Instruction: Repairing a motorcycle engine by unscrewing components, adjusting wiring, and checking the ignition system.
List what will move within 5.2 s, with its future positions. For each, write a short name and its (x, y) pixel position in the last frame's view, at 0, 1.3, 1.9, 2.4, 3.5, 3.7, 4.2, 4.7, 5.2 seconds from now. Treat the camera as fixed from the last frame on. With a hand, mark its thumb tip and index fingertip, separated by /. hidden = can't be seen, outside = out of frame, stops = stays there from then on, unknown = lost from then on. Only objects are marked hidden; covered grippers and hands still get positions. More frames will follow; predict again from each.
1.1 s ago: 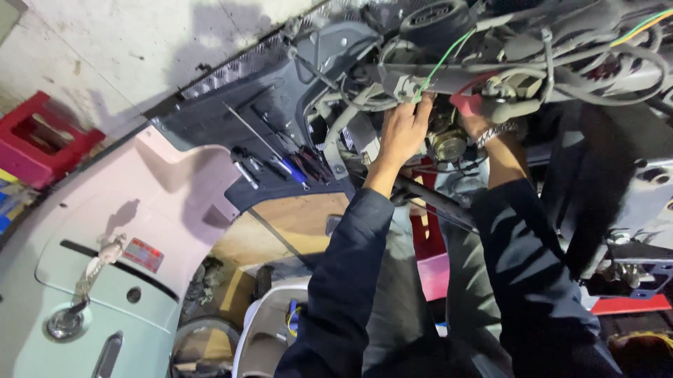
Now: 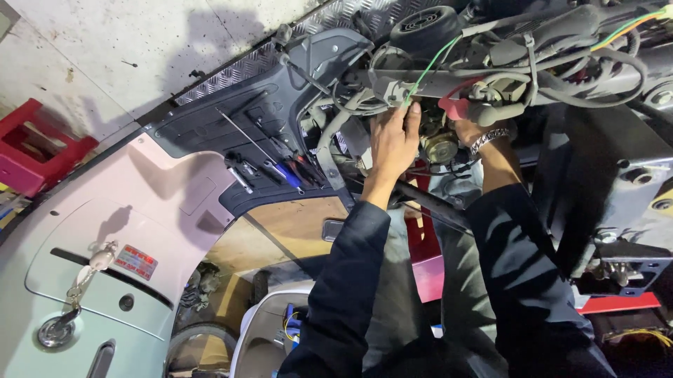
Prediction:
metal carburetor with round brass cap: (441, 148) (454, 147) (455, 142) (457, 142) (444, 144) (449, 146) (454, 146) (456, 142) hidden
left hand: (415, 105)/(413, 98) (445, 92)/(442, 100) (440, 88)/(442, 106) (439, 90)/(436, 78) (430, 100)/(426, 86) (434, 110)/(432, 99) (444, 106)/(438, 100) (445, 95)/(441, 89) (394, 188)/(393, 176)
right hand: (460, 100)/(466, 94) (472, 102)/(485, 95) (464, 91)/(485, 101) (505, 91)/(488, 80) (491, 103)/(487, 96) (486, 117)/(492, 103) (465, 100)/(490, 103) (460, 81)/(474, 84) (419, 137)/(440, 111)

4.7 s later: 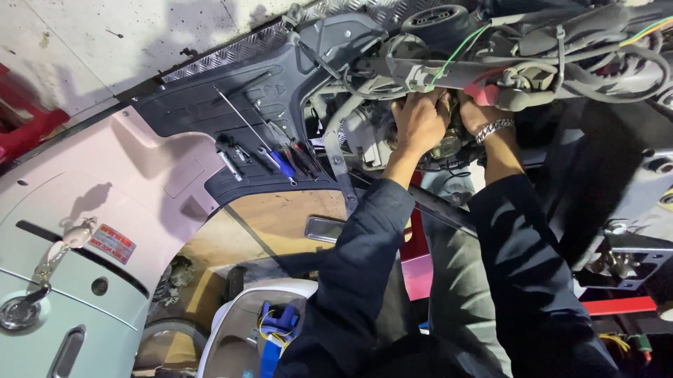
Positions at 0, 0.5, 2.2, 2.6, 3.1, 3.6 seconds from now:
metal carburetor with round brass cap: (448, 144) hidden (432, 140) (432, 140) (439, 134) (442, 134)
left hand: (446, 95)/(441, 90) (397, 178)/(396, 166) (202, 377)/(214, 348) (256, 342)/(293, 295) (425, 104)/(419, 90) (444, 89)/(434, 78)
right hand: (457, 85)/(469, 90) (420, 133)/(442, 109) unknown

